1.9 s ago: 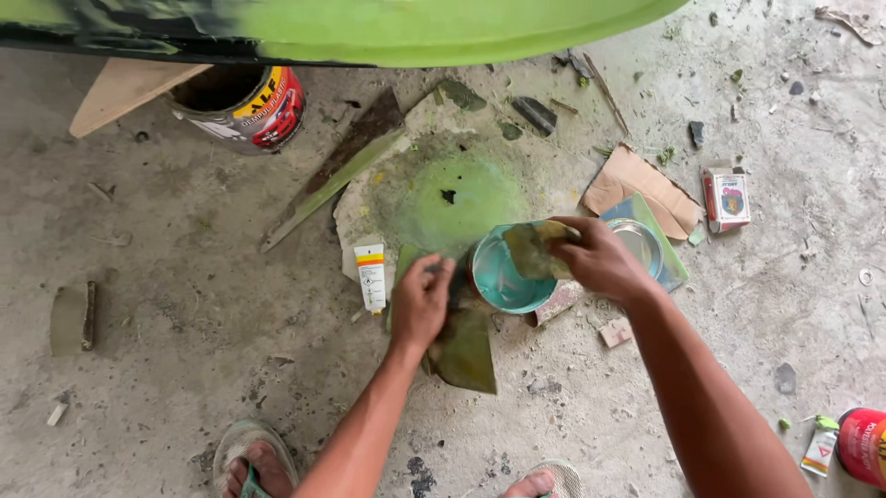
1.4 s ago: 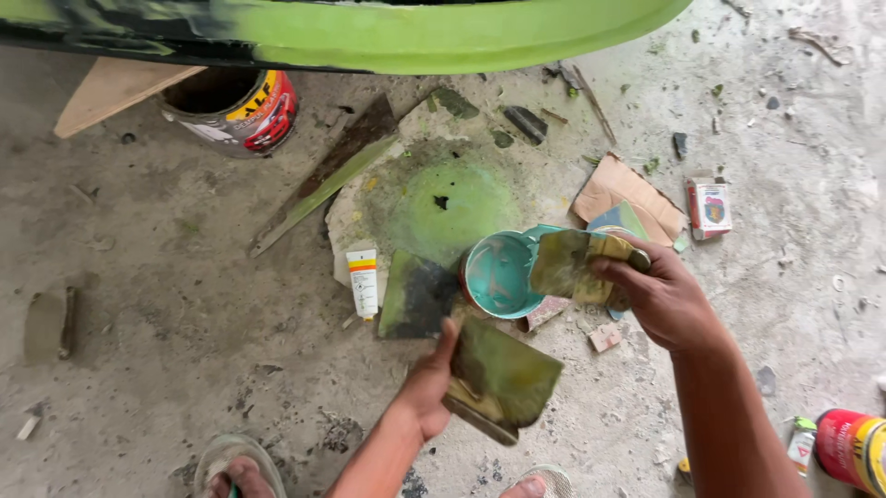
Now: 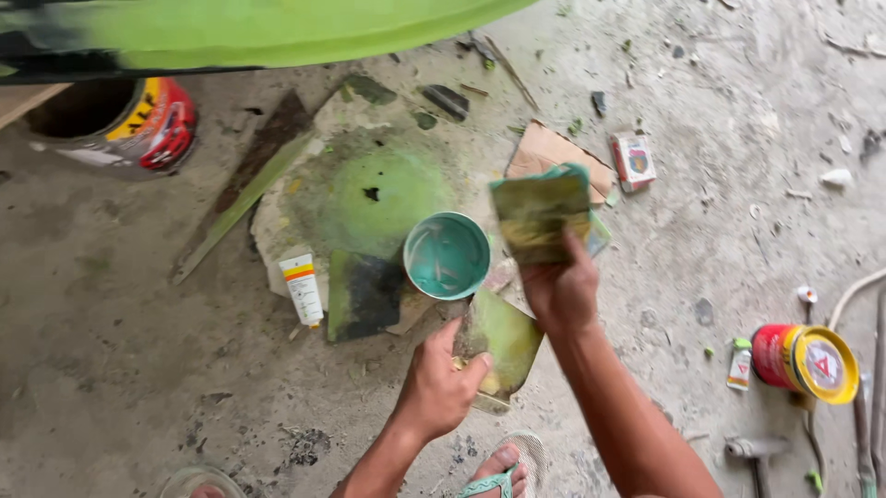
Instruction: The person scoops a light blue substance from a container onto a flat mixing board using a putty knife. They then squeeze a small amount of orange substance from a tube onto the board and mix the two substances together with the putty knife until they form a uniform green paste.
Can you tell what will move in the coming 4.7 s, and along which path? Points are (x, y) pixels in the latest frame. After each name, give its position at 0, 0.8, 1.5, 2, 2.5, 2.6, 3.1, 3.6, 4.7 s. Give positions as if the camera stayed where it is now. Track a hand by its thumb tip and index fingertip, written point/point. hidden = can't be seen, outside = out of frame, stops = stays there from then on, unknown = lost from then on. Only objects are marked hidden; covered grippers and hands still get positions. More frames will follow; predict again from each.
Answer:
wide green-stained scraper used as mixing board: (498, 347) (483, 314) (489, 318) (474, 300) (472, 294) (473, 296) (436, 287) (444, 294) (518, 331)
green-stained putty knife with yellowish grip: (541, 216) (555, 289) (547, 272) (552, 280) (548, 298) (549, 298) (557, 277) (554, 281) (562, 272)
left hand: (490, 351)/(469, 318) (471, 314)/(471, 278) (473, 319)/(475, 289) (449, 301)/(456, 274) (453, 295)/(449, 260) (451, 293)/(447, 259) (414, 286)/(406, 255) (426, 298)/(419, 266) (490, 337)/(500, 313)
right hand: (566, 226)/(557, 197) (590, 297)/(569, 292) (560, 281)/(533, 280) (566, 281)/(551, 284) (547, 294)/(544, 312) (549, 296)/(543, 314) (571, 287)/(558, 281) (566, 286)/(553, 274) (568, 268)/(578, 232)

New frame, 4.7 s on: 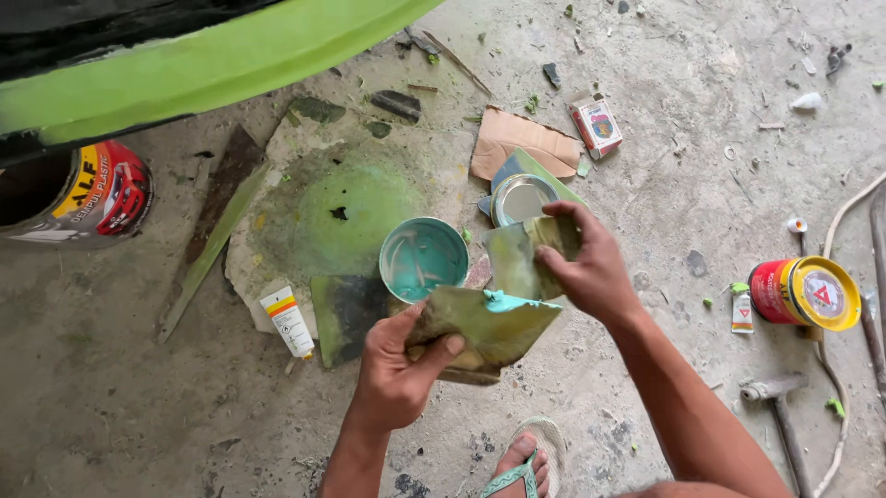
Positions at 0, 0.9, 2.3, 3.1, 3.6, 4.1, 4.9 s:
wide green-stained scraper used as mixing board: (480, 333) (420, 310) (435, 296) (436, 303) (440, 301) (437, 316) (303, 235)
green-stained putty knife with yellowish grip: (534, 257) (537, 270) (510, 248) (505, 278) (555, 239) (544, 219) (441, 220)
left hand: (461, 341)/(468, 315) (395, 312)/(393, 273) (434, 315)/(434, 293) (442, 309)/(439, 275) (425, 313)/(431, 310) (410, 339)/(424, 331) (283, 223)/(294, 224)
right hand: (539, 252)/(543, 214) (539, 277)/(531, 267) (505, 247)/(519, 221) (517, 287)/(500, 296) (548, 248)/(540, 236) (555, 221)/(560, 217) (450, 214)/(445, 216)

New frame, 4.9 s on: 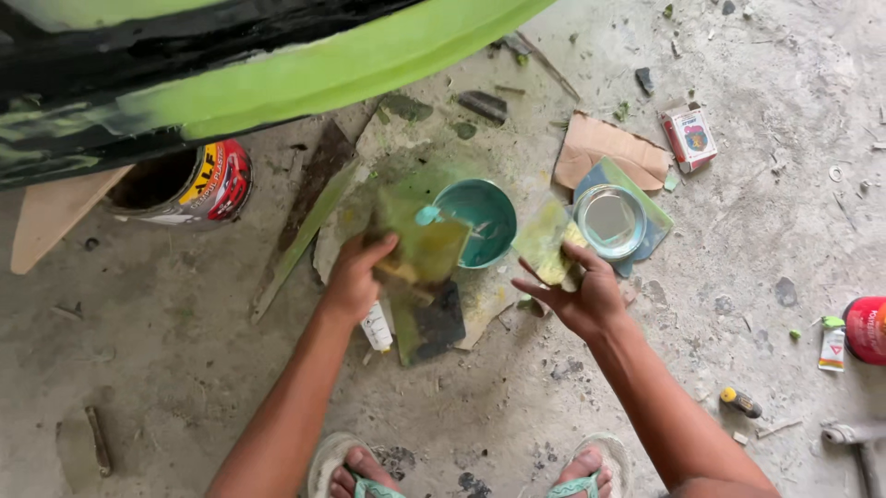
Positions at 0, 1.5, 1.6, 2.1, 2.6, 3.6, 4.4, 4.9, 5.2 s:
wide green-stained scraper used as mixing board: (419, 249) (411, 213) (407, 197) (424, 185) (426, 190) (426, 188) (419, 189) (393, 188) (377, 231)
green-stained putty knife with yellowish grip: (551, 245) (564, 202) (567, 206) (491, 229) (474, 232) (467, 243) (481, 248) (483, 251) (542, 211)
left hand: (405, 237)/(410, 236) (393, 234)/(393, 222) (389, 218)/(390, 211) (419, 205)/(414, 201) (419, 215)/(410, 204) (413, 210)/(400, 220) (414, 215)/(407, 204) (386, 210)/(386, 198) (357, 245)/(366, 233)
right hand: (563, 240)/(553, 241) (573, 206)/(572, 205) (565, 206)/(568, 203) (498, 257)/(499, 245) (474, 252)/(459, 238) (474, 251)/(457, 257) (494, 265)/(492, 272) (498, 247)/(463, 249) (556, 211)/(535, 189)

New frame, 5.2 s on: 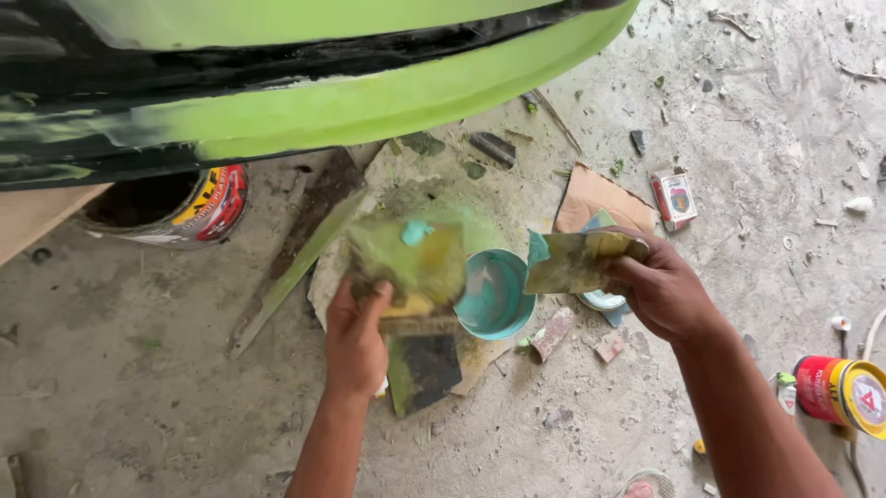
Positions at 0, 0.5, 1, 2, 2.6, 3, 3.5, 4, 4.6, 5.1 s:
wide green-stained scraper used as mixing board: (408, 271) (459, 340) (441, 351) (430, 357) (414, 336) (392, 339) (390, 337) (397, 336) (400, 339) (390, 347)
green-stained putty knife with yellowish grip: (581, 261) (538, 306) (523, 322) (518, 286) (532, 277) (524, 314) (530, 299) (518, 293) (514, 320) (531, 281)
left hand: (387, 286)/(394, 272) (434, 351)/(440, 324) (437, 358)/(445, 338) (406, 363)/(400, 343) (391, 348)/(390, 314) (370, 351)/(365, 319) (365, 348)/(361, 320) (372, 346)/(376, 332) (375, 349)/(376, 318) (369, 357)/(368, 326)
right hand: (596, 263)/(576, 239) (577, 321)/(579, 319) (586, 351)/(521, 366) (576, 314)/(513, 324) (563, 292)/(547, 274) (538, 315)/(494, 312) (569, 315)/(557, 302) (552, 311)/(538, 303) (521, 329)/(485, 321) (570, 298)/(553, 278)

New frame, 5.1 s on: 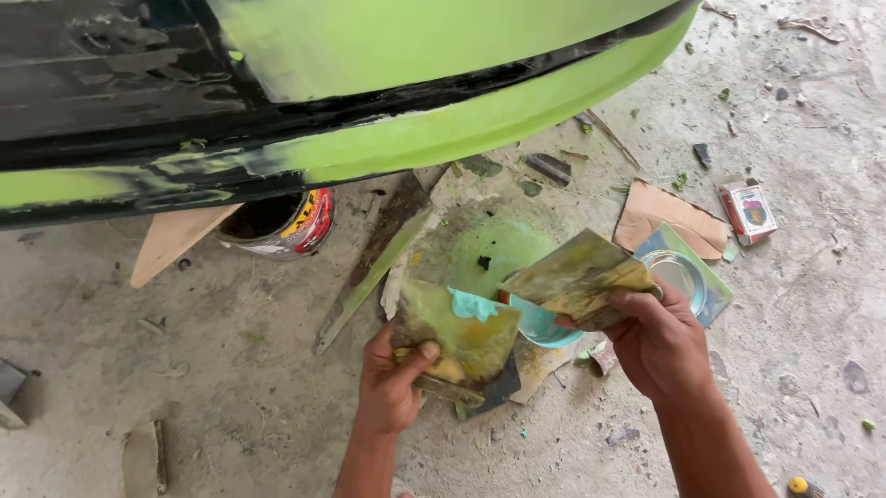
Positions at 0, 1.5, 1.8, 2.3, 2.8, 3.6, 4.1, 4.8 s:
wide green-stained scraper used as mixing board: (453, 338) (526, 339) (538, 332) (447, 362) (466, 331) (492, 326) (489, 318) (471, 271)
green-stained putty knife with yellowish grip: (580, 279) (608, 278) (570, 291) (557, 277) (565, 313) (550, 296) (562, 302) (650, 283)
left hand: (434, 344)/(433, 319) (498, 346)/(513, 330) (510, 337)/(524, 309) (459, 356)/(470, 369) (450, 337)/(450, 347) (488, 357)/(471, 311) (492, 335)/(485, 318) (455, 279)/(463, 280)
right hand: (618, 294)/(601, 276) (609, 263)/(588, 274) (558, 297)/(552, 280) (564, 279)/(579, 246) (575, 307)/(578, 263) (538, 292)/(543, 278) (595, 336)/(566, 316) (666, 283)/(660, 278)

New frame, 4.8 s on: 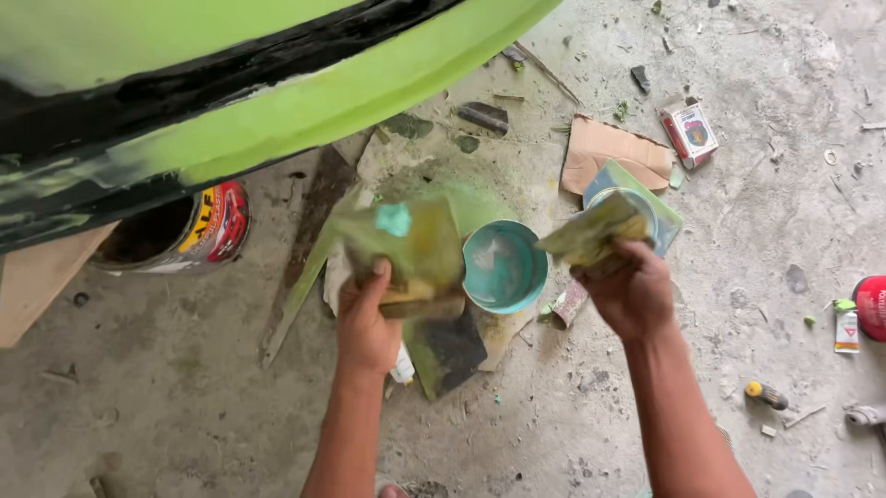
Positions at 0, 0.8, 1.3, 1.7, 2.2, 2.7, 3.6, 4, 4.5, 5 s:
wide green-stained scraper used as mixing board: (403, 257) (433, 256) (423, 258) (388, 226) (417, 171) (433, 177) (433, 185) (402, 264) (419, 317) (416, 363)
green-stained putty knife with yellowish grip: (598, 235) (548, 238) (544, 233) (506, 221) (495, 231) (476, 250) (479, 260) (548, 195) (488, 263) (484, 246)
left hand: (386, 269)/(396, 269) (411, 258)/(417, 253) (403, 262)/(406, 248) (371, 245)/(377, 231) (394, 185)/(399, 178) (410, 193)/(413, 187) (418, 203)/(417, 204) (394, 291)/(386, 268) (404, 331)/(405, 330) (397, 377)/(390, 384)
right hand: (613, 234)/(608, 228) (564, 242)/(548, 226) (562, 236)/(544, 223) (513, 237)/(495, 213) (515, 251)/(495, 226) (473, 247)/(473, 250) (479, 257)/(488, 261) (551, 201)/(523, 193) (508, 273)/(472, 278) (503, 255)/(473, 269)

